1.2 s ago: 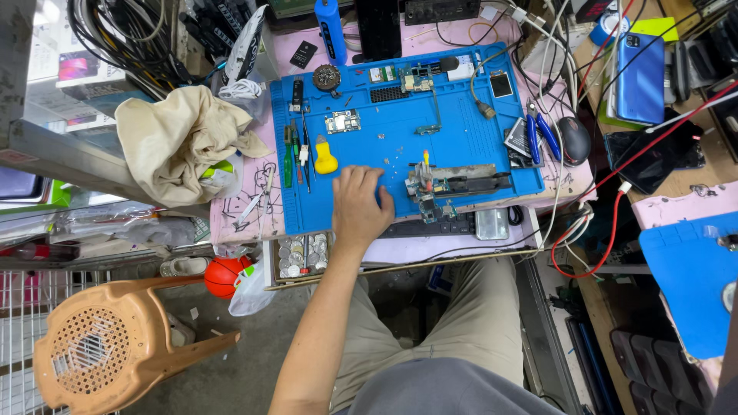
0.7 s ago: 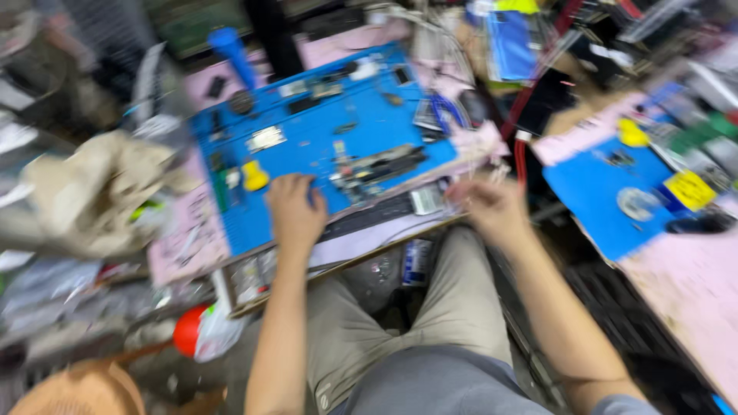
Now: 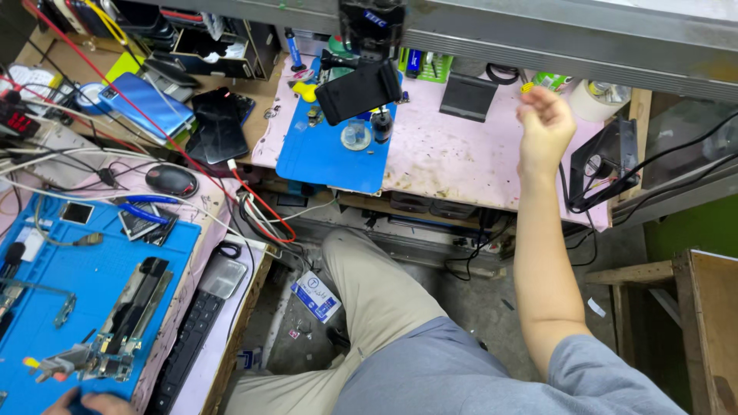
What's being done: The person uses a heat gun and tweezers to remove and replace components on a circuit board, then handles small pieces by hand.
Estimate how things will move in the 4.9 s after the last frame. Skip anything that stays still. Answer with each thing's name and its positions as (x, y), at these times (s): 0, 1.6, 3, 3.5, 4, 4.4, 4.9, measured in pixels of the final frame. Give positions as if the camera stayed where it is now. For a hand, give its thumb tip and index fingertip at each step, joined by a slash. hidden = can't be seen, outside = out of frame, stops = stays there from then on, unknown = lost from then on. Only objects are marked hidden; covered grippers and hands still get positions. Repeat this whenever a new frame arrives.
clear flux syringe: hidden hidden hidden hidden (418, 234) (356, 314) (249, 348)
yellow soldering iron: (528, 89) (535, 119) stops
right hand: (524, 109)/(531, 92) (624, 31)/(641, 11) (635, 38)/(644, 27) (632, 35)/(639, 27) (429, 236)/(431, 230) (418, 293)/(415, 277) (477, 224)/(491, 214)

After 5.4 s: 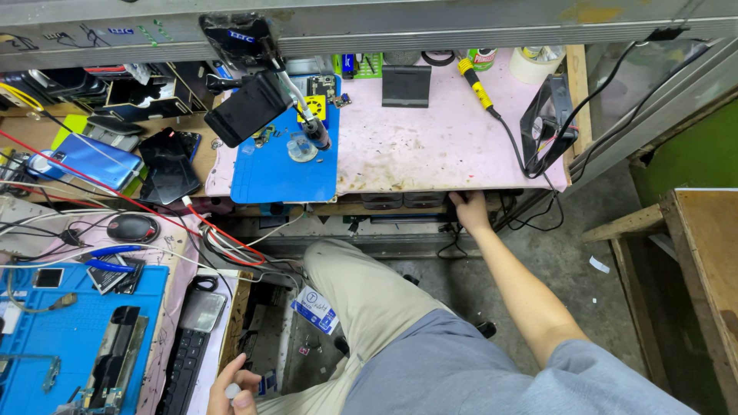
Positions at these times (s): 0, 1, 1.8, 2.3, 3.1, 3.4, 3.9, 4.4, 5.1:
black heat gun: hidden (295, 371) (259, 286) (251, 257) (175, 287) (162, 294) (141, 305) (149, 302) (155, 302)
clear flux syringe: (233, 393) (305, 397) outside outside outside outside outside stops
left hand: (245, 386)/(236, 356) (325, 381)/(294, 367) outside/(230, 410) outside outside outside outside outside outside
right hand: (444, 184)/(458, 165) (336, 373)/(318, 337) (301, 301)/(267, 259) (299, 225)/(264, 235) (201, 259)/(163, 267) (181, 268)/(152, 270) (152, 292)/(138, 287) (162, 284)/(147, 283) (171, 275)/(146, 281)

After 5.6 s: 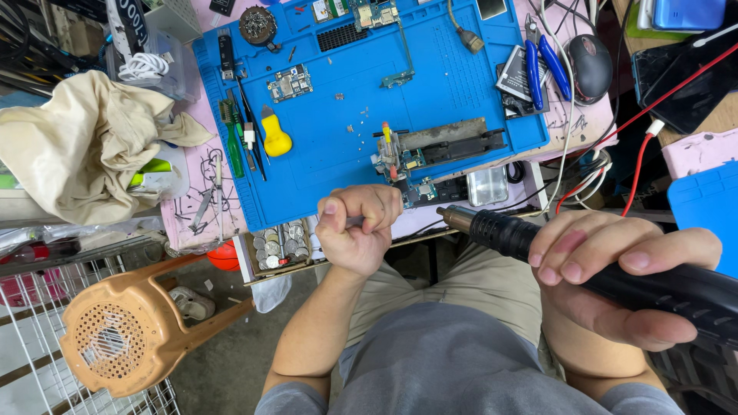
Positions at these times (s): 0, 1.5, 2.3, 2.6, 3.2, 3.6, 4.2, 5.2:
black heat gun: (600, 271) (601, 269) (605, 239) (548, 308) (589, 274) (553, 201) (535, 204) (535, 256)
clear flux syringe: (357, 219) (287, 219) (294, 172) (285, 186) stops
black tweezers: (251, 127) (251, 127) (251, 127) (251, 127) hidden hidden (202, 111) (399, 300)
left hand: (326, 200)/(360, 231) (246, 207)/(297, 228) (313, 183)/(319, 168) (351, 212)/(401, 193) (245, 89)/(225, 88) (244, 86)/(226, 88) (173, 102)/(168, 105) (404, 298)/(388, 250)
right hand: (693, 343)/(639, 257) (697, 337)/(641, 251) outside/(676, 234) (632, 370)/(569, 288) (686, 331)/(637, 251) (607, 216)/(565, 166) (575, 232)/(546, 150) outside/(629, 244)

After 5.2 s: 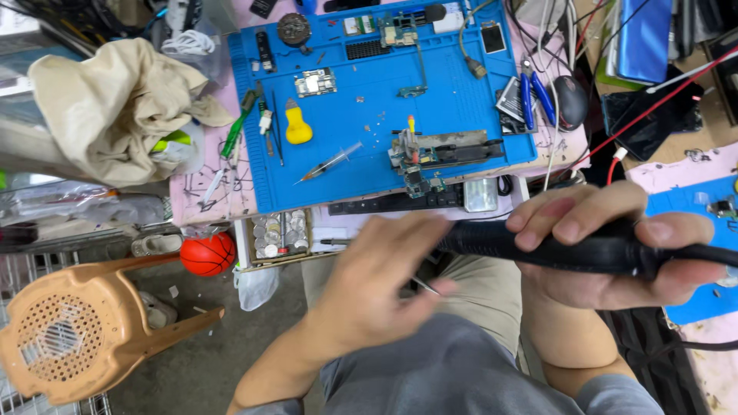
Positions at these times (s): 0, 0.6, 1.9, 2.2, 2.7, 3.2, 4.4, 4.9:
black heat gun: (553, 246) (550, 244) (558, 171) (567, 173) (573, 179) (568, 173) (556, 186) (582, 209)
black tweezers: (424, 285) (440, 267) (342, 204) (357, 204) (361, 207) (357, 211) (253, 176) (305, 134)
left hand: (433, 280)/(426, 231) (488, 247)/(479, 213) (344, 209)/(337, 197) (365, 210)/(346, 197) (374, 214)/(352, 203) (370, 219)/(349, 206) (262, 166)/(250, 159) (317, 151)/(312, 142)
right hand: (730, 282)/(644, 229) (595, 316)/(549, 199) (539, 162)/(529, 168) (533, 169)/(526, 175) (518, 177)/(517, 179) (525, 170)/(519, 177) (542, 179)/(535, 175) (519, 202)/(531, 211)

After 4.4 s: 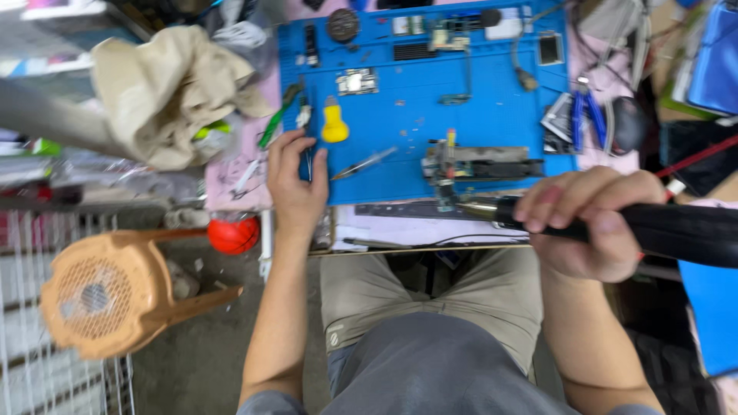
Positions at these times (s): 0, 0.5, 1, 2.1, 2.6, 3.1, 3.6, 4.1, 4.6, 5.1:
black heat gun: (617, 224) (641, 253) (637, 278) (598, 264) outside outside outside outside outside (714, 239)
black tweezers: (309, 161) (369, 131) stops
black tweezers: hidden hidden hidden hidden hidden hidden hidden (438, 217) (416, 209) (425, 212)
left hand: (316, 153)/(307, 145) (368, 149)/(365, 139) unknown
right hand: (602, 214)/(595, 209) (576, 232)/(586, 244) (571, 260)/(575, 271) (533, 247)/(547, 260) outside outside outside outside outside (644, 221)/(635, 228)

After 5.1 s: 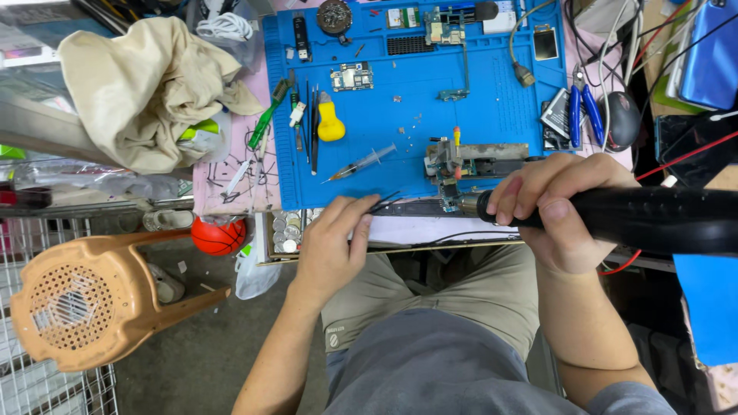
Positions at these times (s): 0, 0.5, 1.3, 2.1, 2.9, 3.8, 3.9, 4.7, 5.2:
black heat gun: (611, 216) (614, 206) (596, 203) (594, 204) (603, 204) (602, 203) (602, 204) (598, 205) (593, 204)
black tweezers: (371, 206) (389, 209) (397, 207) stops
left hand: (364, 216)/(370, 198) (387, 222)/(386, 204) (410, 220)/(408, 205) stops
right hand: (553, 203)/(549, 209) (550, 196)/(548, 201) (569, 195)/(561, 202) (566, 194)/(559, 196) (572, 194)/(567, 196) (562, 194)/(562, 194) (563, 196)/(562, 195) (573, 195)/(566, 200) (571, 194)/(564, 201)

